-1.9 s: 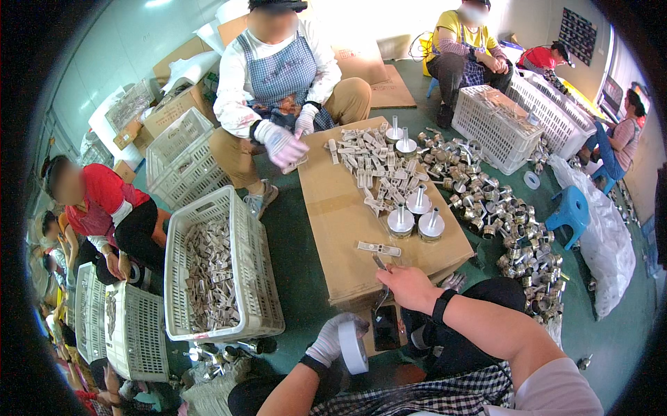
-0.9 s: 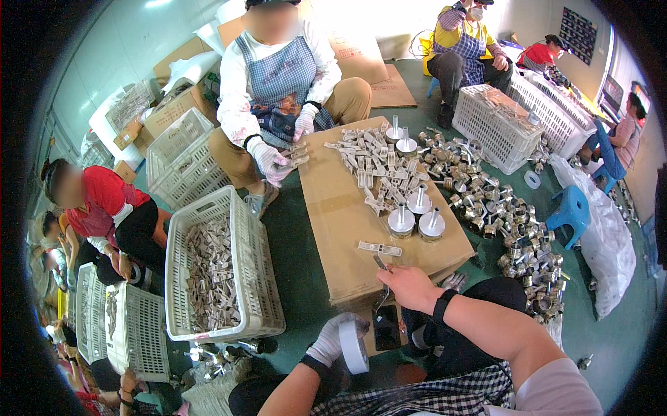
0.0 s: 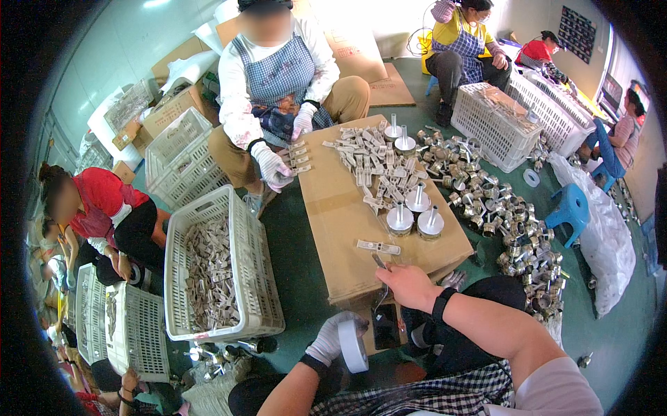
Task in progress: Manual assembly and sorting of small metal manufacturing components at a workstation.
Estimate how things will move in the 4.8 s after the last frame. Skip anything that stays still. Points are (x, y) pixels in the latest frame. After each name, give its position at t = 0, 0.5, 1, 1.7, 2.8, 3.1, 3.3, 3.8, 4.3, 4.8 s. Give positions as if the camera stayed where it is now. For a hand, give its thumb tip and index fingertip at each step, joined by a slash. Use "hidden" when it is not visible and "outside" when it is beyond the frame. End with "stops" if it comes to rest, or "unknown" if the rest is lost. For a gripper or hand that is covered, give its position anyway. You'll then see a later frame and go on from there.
roll of white tape: (353, 346) (351, 348) (333, 334) (335, 324) (332, 324) (330, 324) (330, 325) (332, 325) (344, 327) (334, 331)
small metal snips: (385, 275) (382, 277) (371, 295) stops
left hand: (352, 321)/(358, 322) (347, 320)/(355, 325) (324, 327)/(337, 331) (322, 322)/(336, 328) (318, 322)/(332, 328) (317, 322)/(331, 327) (317, 322)/(331, 327) (319, 322)/(333, 327) (333, 320)/(347, 321) (322, 325)/(334, 330)
right hand: (396, 287)/(388, 279) (392, 288)/(386, 281) (378, 286)/(371, 280) stops

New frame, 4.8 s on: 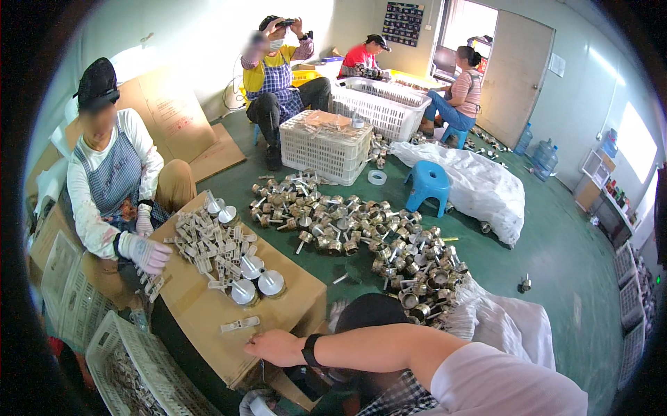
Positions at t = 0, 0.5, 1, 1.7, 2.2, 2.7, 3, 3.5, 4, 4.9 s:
roll of white tape: (261, 408) (269, 415) (284, 414) stops
small metal snips: (262, 364) (264, 365) (262, 346) stops
left hand: (247, 407)/(260, 406) (251, 405)/(264, 403) (263, 394)/(273, 391) (270, 396)/(274, 392) (266, 395)/(272, 390) (269, 395)/(273, 391) (266, 394)/(273, 390) (272, 396)/(275, 391) (267, 392)/(276, 389) (268, 393)/(274, 390)
right hand: (262, 356)/(254, 351) (264, 357)/(256, 353) (276, 351)/(265, 348) stops

